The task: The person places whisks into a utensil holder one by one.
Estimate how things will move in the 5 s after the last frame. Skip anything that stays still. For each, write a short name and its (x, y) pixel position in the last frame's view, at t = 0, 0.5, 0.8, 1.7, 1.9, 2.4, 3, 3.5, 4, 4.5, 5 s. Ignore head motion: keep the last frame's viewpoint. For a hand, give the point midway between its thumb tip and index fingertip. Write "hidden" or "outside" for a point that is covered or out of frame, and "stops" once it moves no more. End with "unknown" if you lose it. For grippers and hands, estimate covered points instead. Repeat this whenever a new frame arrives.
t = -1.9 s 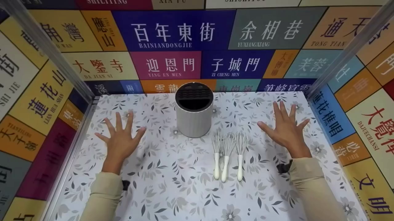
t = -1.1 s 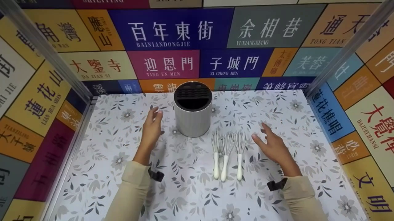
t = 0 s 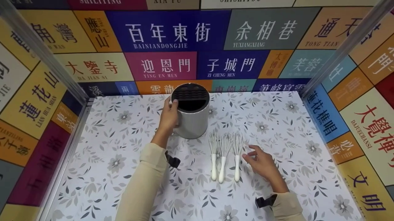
white-handled wire whisk: (237, 157) (238, 156) (236, 156) (237, 151) (237, 147) (233, 136) (226, 114) (219, 92) (204, 79) (186, 86) (181, 93)
right hand: (249, 147) (242, 156) (239, 157) (239, 150) (240, 147) (235, 137) (227, 118) (220, 98) (204, 85) (188, 89) (184, 94)

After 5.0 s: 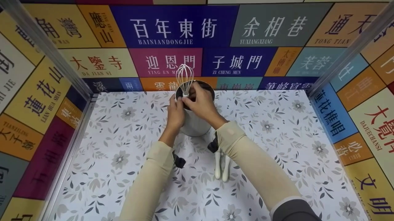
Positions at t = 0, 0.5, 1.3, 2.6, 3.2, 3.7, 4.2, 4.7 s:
white-handled wire whisk: (185, 90) (185, 94) (186, 98) (189, 104) stops
white-handled wire whisk: (227, 158) (227, 158) (227, 158) (227, 158) (229, 157) (231, 151) (226, 131) (223, 114)
right hand: (189, 91) (189, 86) (188, 86) (237, 142) (237, 146) (239, 138) (234, 121) (231, 104)

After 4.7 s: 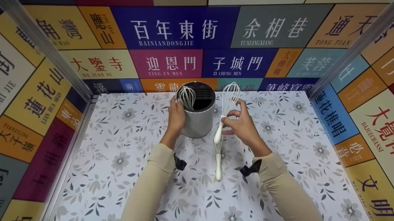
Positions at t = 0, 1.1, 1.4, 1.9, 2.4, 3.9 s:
white-handled wire whisk: (223, 115) (204, 90) (201, 99) (199, 102) stops
right hand: (231, 106) (211, 78) (205, 85) (200, 90) (217, 89) (225, 139)

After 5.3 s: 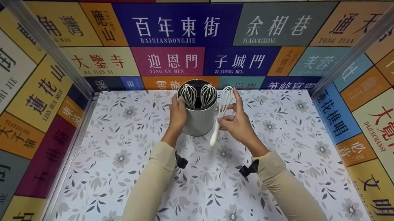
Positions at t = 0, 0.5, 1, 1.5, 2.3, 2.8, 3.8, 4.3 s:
white-handled wire whisk: (220, 118) (218, 102) (216, 89) (213, 84) (201, 92) (202, 93) (200, 99) (201, 102)
right hand: (230, 101) (231, 86) (229, 74) (226, 69) (206, 80) (208, 80) (202, 89) (203, 93)

